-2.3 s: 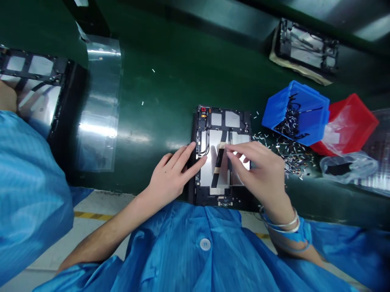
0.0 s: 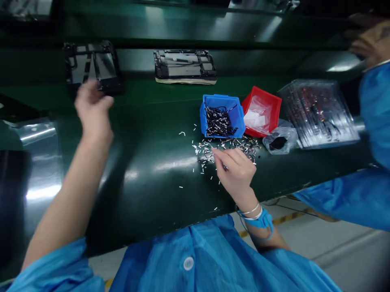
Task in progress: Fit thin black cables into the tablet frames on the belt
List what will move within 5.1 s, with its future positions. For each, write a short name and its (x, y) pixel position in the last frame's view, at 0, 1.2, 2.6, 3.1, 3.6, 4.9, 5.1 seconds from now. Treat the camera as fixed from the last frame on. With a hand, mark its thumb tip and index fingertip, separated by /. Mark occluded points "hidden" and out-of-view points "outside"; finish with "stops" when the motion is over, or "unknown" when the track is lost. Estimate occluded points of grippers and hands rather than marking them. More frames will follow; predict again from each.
tablet frame on cream padding: (185, 66) (185, 66) hidden hidden (128, 174) (159, 175) (159, 175)
thin black cable: (213, 152) (182, 178) (201, 162) (195, 164) (210, 154) (142, 180) (144, 181)
left hand: (115, 83)/(123, 81) (183, 178)/(190, 158) unknown
right hand: (218, 153)/(209, 153) (186, 176)/(184, 179) (202, 163)/(197, 164) (199, 159)/(195, 161) (213, 149)/(209, 150) (140, 177)/(141, 168) (142, 175)/(144, 166)

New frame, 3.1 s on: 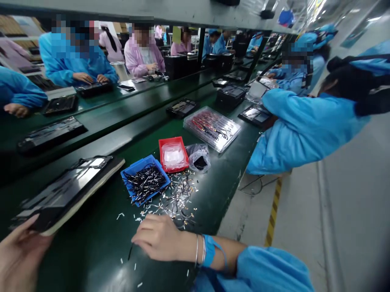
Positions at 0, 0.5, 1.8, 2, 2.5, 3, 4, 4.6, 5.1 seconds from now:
tablet frame on cream padding: hidden outside outside outside outside outside outside outside (46, 216)
thin black cable: (131, 251) (138, 230) outside outside outside outside outside outside hidden
right hand: (134, 242)/(134, 244) (140, 222)/(137, 226) outside outside outside outside (94, 287)/outside (134, 277)/(136, 251) (159, 209)/(156, 211)

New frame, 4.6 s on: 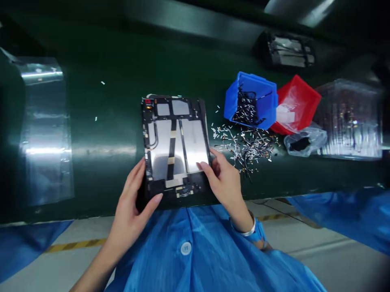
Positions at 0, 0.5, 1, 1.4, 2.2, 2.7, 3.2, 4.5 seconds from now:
tablet frame on cream padding: (175, 148) (155, 47) (134, 14) stops
thin black cable: hidden hidden (255, 107) (276, 113) (188, 146) (196, 146) (195, 152) (249, 165)
left hand: (153, 190)/(145, 161) (126, 59)/(128, 41) (153, 83)/(150, 63) (185, 140)/(192, 131) (193, 147)/(195, 152) (191, 153)/(200, 153) (191, 157)/(204, 151) unknown
right hand: (201, 162)/(204, 148) (251, 139)/(245, 138) (259, 107)/(254, 108) (281, 106)/(279, 109) (194, 144)/(188, 145) (206, 144)/(198, 145) (201, 149)/(196, 152) (241, 155)/(243, 157)

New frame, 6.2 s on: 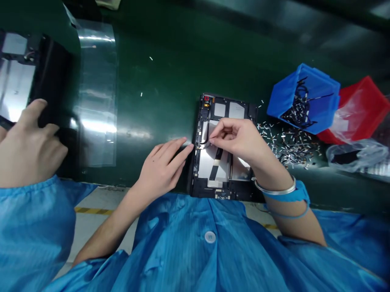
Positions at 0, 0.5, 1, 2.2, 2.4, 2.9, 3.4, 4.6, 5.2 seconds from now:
black tablet frame with silver panels: (224, 148) (224, 148) (224, 148) (224, 148) (224, 148) (224, 148) (242, 142) outside outside
thin black cable: hidden hidden hidden hidden hidden hidden hidden (276, 159) (259, 165)
left hand: (181, 161)/(194, 147) (179, 162)/(196, 149) (187, 163)/(203, 148) (185, 161)/(200, 149) (182, 161)/(196, 149) (187, 165)/(191, 147) (202, 173)/(200, 138) (272, 143)/(262, 149) (263, 169)/(252, 174)
right hand: (207, 142)/(212, 140) (208, 139)/(210, 139) (225, 140)/(217, 136) (222, 123)/(213, 122) (221, 135)/(211, 134) (231, 155)/(222, 143) (267, 163)/(254, 147) (287, 161)/(279, 162) (273, 175)/(266, 172)

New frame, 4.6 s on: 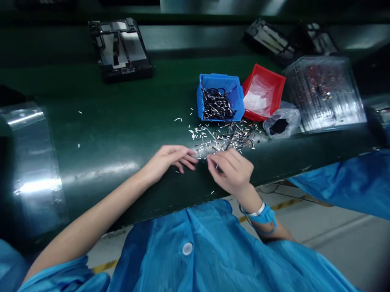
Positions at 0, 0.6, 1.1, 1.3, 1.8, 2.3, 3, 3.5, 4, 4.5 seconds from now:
thin black cable: (204, 158) (196, 168) (196, 171) (195, 171) hidden hidden hidden hidden hidden hidden
left hand: (191, 148)/(195, 153) (201, 170)/(196, 177) (200, 170)/(195, 174) (200, 171)/(197, 172) (194, 179)/(199, 174) (193, 177)/(197, 173) (192, 180)/(196, 173) (203, 199)/(200, 175) stops
right hand: (211, 157)/(207, 160) (208, 173)/(202, 172) (262, 140)/(258, 139) (267, 142)/(261, 142) (262, 143)/(258, 143) (266, 149)/(262, 147) (266, 152)/(264, 151) (237, 158)/(235, 160) (251, 157)/(250, 158) (252, 161)/(250, 160)

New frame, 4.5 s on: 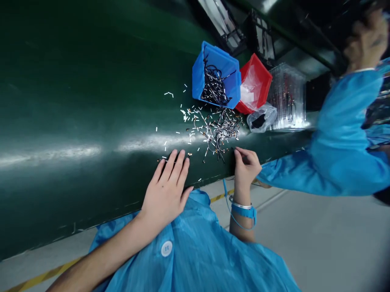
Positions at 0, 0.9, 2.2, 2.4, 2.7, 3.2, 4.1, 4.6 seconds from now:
thin black cable: hidden hidden (175, 163) (191, 148) (190, 130) (190, 128) (175, 136) (188, 131)
left hand: (193, 184)/(189, 158) (192, 184)/(188, 158) (175, 168)/(179, 149) (177, 155)/(181, 152) (184, 138)/(187, 146) (178, 145)/(186, 140) (177, 145)/(170, 110) (177, 132)/(169, 99)
right hand: (237, 150)/(234, 149) (192, 155)/(188, 156) (197, 151)/(197, 152) (205, 132)/(203, 131) (202, 120)/(197, 121) (222, 113)/(212, 116) (242, 100)/(232, 95) (202, 126)/(188, 126)

